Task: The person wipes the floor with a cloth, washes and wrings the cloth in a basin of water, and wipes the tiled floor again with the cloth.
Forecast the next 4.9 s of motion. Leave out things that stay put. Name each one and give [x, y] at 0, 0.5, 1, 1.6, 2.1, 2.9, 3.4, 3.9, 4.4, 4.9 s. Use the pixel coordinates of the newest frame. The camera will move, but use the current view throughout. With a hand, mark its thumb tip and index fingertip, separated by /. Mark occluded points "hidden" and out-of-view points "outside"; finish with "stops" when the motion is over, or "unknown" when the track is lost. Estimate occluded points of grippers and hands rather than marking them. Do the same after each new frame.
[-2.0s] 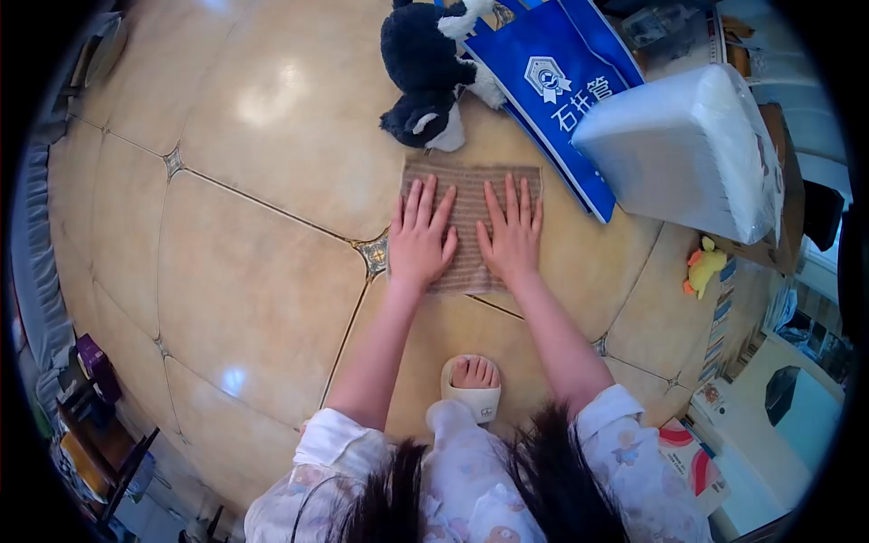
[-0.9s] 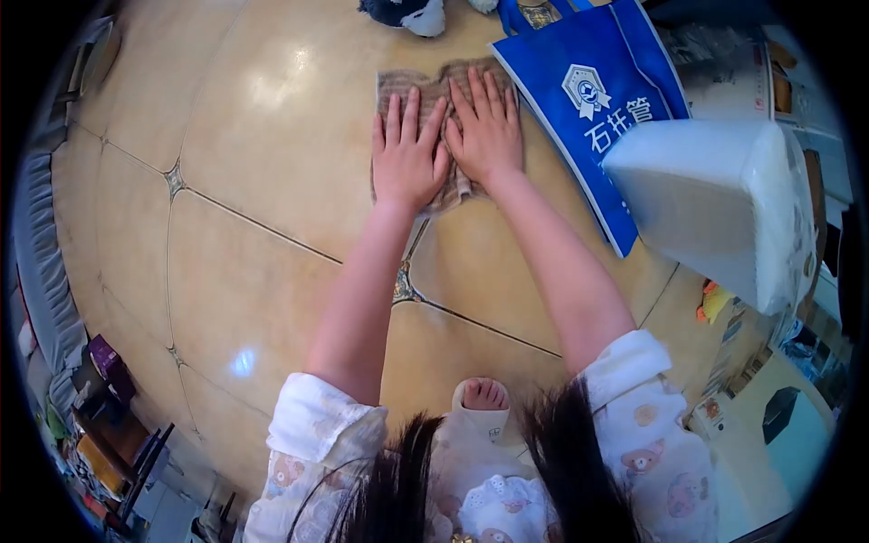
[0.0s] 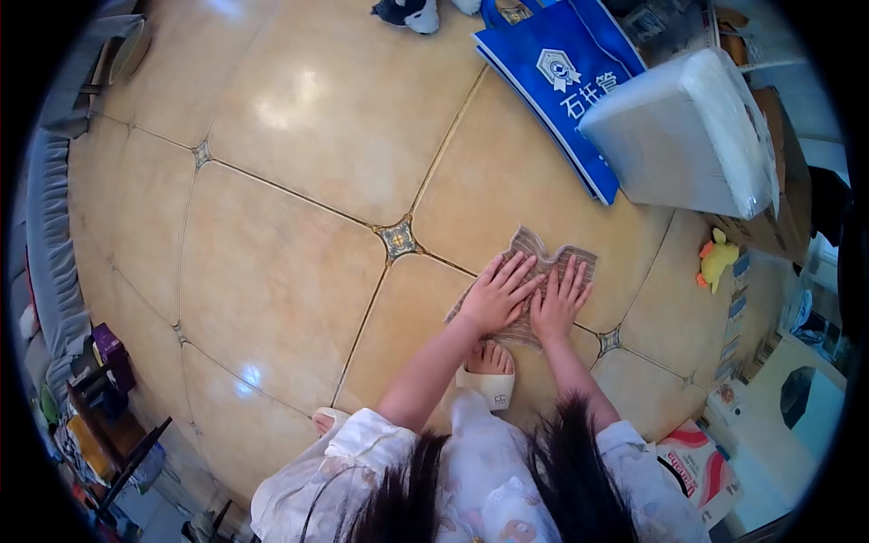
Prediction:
brown striped cloth: [532, 288] [491, 208] [329, 229] [313, 311] [444, 246] [558, 306] [590, 294] [652, 266] [677, 251] [675, 250]
left hand: [524, 301]/[542, 272] [474, 218]/[483, 181] [316, 239]/[303, 208] [324, 323]/[300, 305] [441, 263]/[433, 227] [552, 304]/[576, 284] [581, 290]/[605, 271] [644, 260]/[666, 245] [669, 245]/[686, 231] [667, 243]/[687, 231]
right hand: [537, 288]/[556, 261] [503, 212]/[512, 174] [335, 218]/[324, 182] [315, 314]/[290, 289] [447, 253]/[444, 214] [568, 297]/[602, 299] [598, 289]/[626, 282] [655, 268]/[676, 262] [679, 253]/[696, 244] [681, 250]/[699, 245]

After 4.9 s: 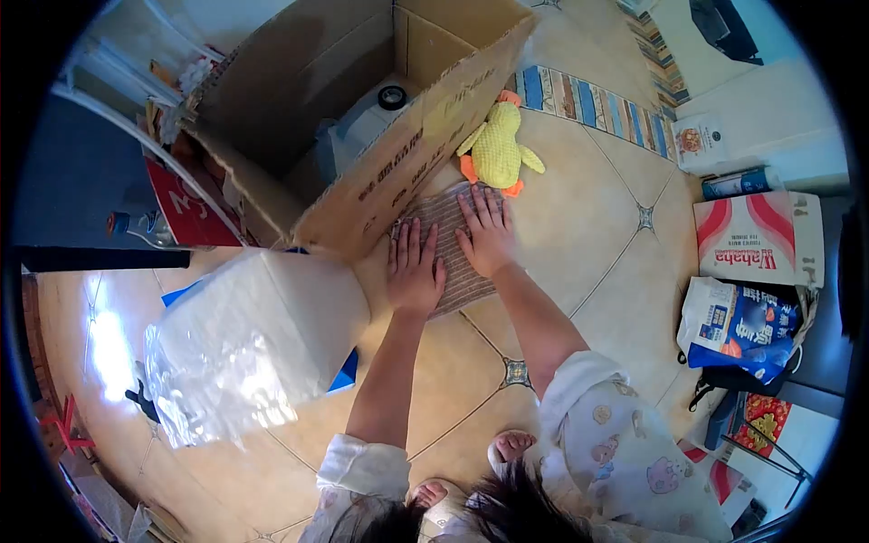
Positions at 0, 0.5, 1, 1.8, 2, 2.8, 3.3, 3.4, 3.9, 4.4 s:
brown striped cloth: [451, 250] [448, 366] [443, 420] [431, 294] [428, 281] [496, 431] [522, 385] [529, 365] [560, 265] [573, 183]
left hand: [437, 264]/[431, 228] [434, 375]/[434, 344] [431, 426]/[429, 399] [429, 295]/[406, 264] [427, 280]/[402, 250] [490, 439]/[492, 412] [515, 386]/[520, 358] [522, 367]/[526, 337] [553, 264]/[553, 232] [564, 180]/[558, 152]
right hand: [458, 231]/[462, 195] [457, 364]/[467, 335] [453, 417]/[463, 391] [434, 292]/[438, 257] [432, 278]/[435, 243] [496, 435]/[503, 413] [523, 387]/[536, 362] [530, 368]/[543, 340] unknown

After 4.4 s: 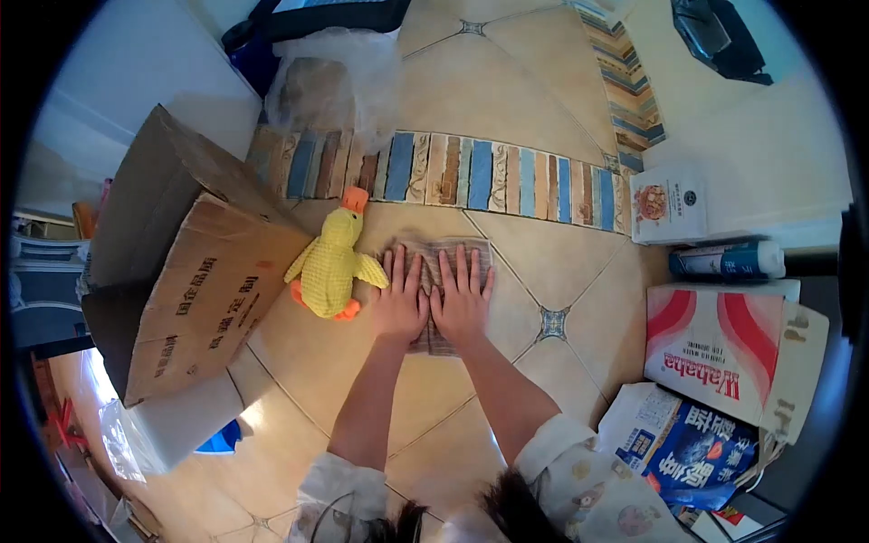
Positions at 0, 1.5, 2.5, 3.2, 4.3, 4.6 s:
brown striped cloth: [433, 295] [475, 475] [503, 311] [509, 314] [535, 448] [567, 378]
left hand: [422, 291]/[416, 256] [464, 488]/[470, 466] [496, 304]/[501, 271] [505, 306]/[512, 276] [528, 455]/[541, 430] [563, 375]/[579, 349]
right hand: [436, 290]/[444, 254] [474, 480]/[481, 458] [511, 307]/[522, 278] [515, 311]/[527, 283] [535, 451]/[549, 433] [571, 374]/[591, 352]

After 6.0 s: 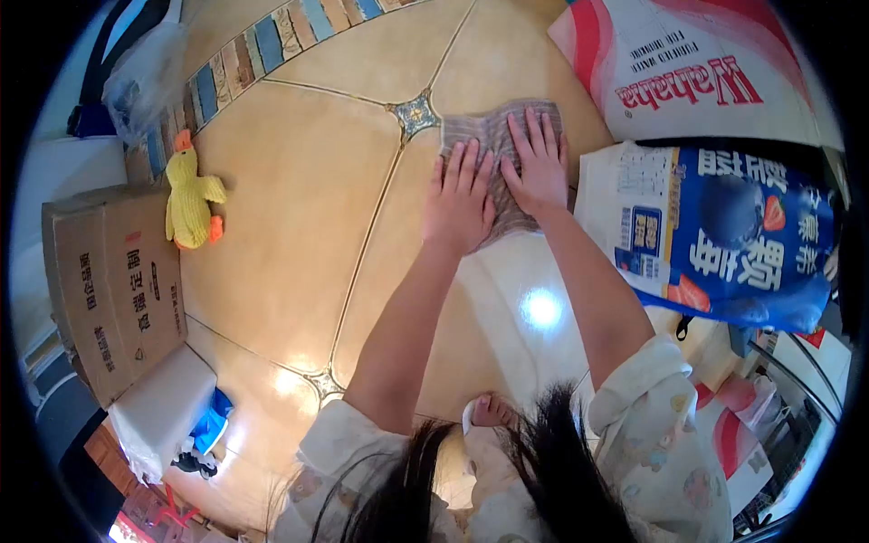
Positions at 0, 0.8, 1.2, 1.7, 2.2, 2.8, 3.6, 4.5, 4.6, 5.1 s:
brown striped cloth: [500, 174] [418, 343] [307, 321] [264, 286] [262, 285] [318, 405] [360, 491] [350, 494] [351, 494] [359, 509]
left hand: [489, 196]/[488, 152] [406, 355]/[385, 326] [290, 315]/[258, 303] [259, 287]/[236, 268] [250, 276]/[225, 256] [321, 415]/[293, 411] [367, 494]/[352, 498] [357, 498]/[342, 499] [357, 497]/[343, 498] [362, 514]/[353, 517]
right hand: [503, 158]/[512, 117] [432, 334]/[423, 302] [316, 317]/[286, 290] [273, 284]/[255, 262] [273, 278]/[253, 255] [318, 393]/[286, 383] [361, 488]/[341, 492] [353, 486]/[334, 490] [352, 486]/[334, 490] [356, 503]/[343, 508]

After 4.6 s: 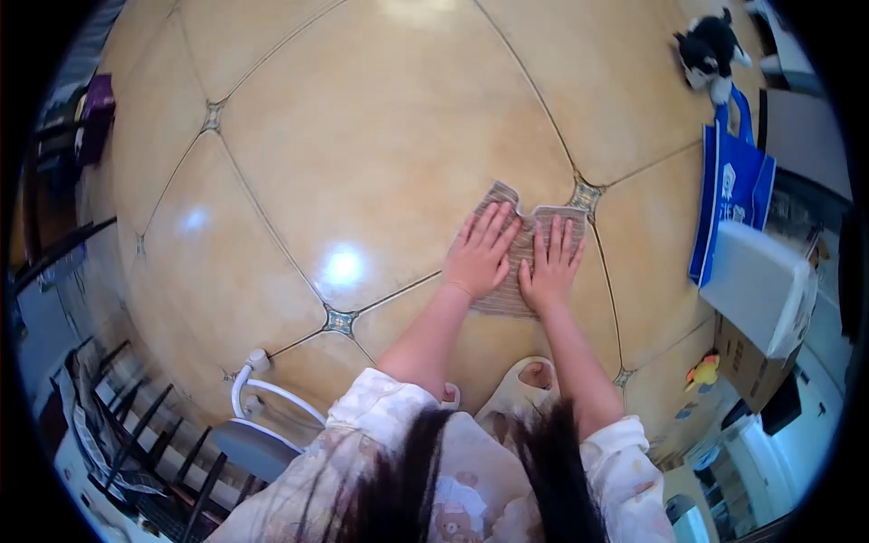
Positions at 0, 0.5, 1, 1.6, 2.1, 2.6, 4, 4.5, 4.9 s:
brown striped cloth: [519, 252] [457, 200] [314, 272] [287, 287] [279, 277] [222, 233] [121, 161] [121, 159] [140, 174]
left hand: [504, 254]/[515, 220] [440, 193]/[439, 157] [307, 279]/[277, 264] [286, 293]/[257, 281] [276, 283]/[247, 270] [224, 241]/[200, 237] [120, 164]/[114, 167] [117, 163]/[112, 165] [139, 178]/[132, 180]
right hand: [522, 259]/[538, 222] [465, 197]/[470, 156] [316, 263]/[292, 233] [289, 280]/[262, 260] [283, 268]/[257, 244] [224, 222]/[201, 207] [118, 158]/[113, 153] [117, 157]/[112, 150] [137, 172]/[129, 165]

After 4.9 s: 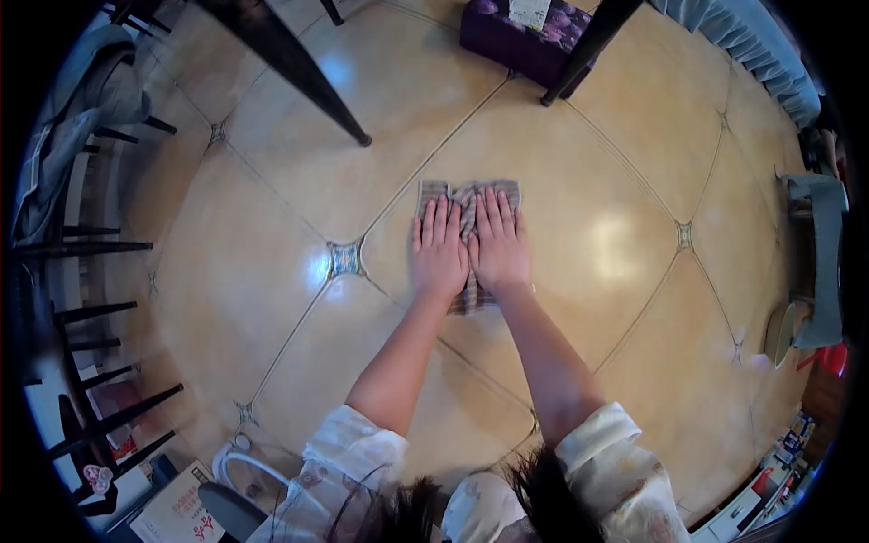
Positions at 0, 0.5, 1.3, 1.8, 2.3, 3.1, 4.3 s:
brown striped cloth: [470, 244] [423, 419] [421, 423] [425, 467] [416, 519] [446, 532] [580, 466]
left hand: [461, 238]/[453, 205] [414, 423]/[411, 401] [415, 422]/[410, 400] [416, 465]/[416, 450] [411, 518]/[419, 508] [441, 531]/[455, 526] [574, 458]/[596, 442]
right hand: [473, 234]/[482, 197] [423, 420]/[427, 389] [426, 416]/[424, 390] [431, 460]/[438, 446] [421, 518]/[435, 511] [457, 527]/[479, 526] [585, 463]/[607, 450]

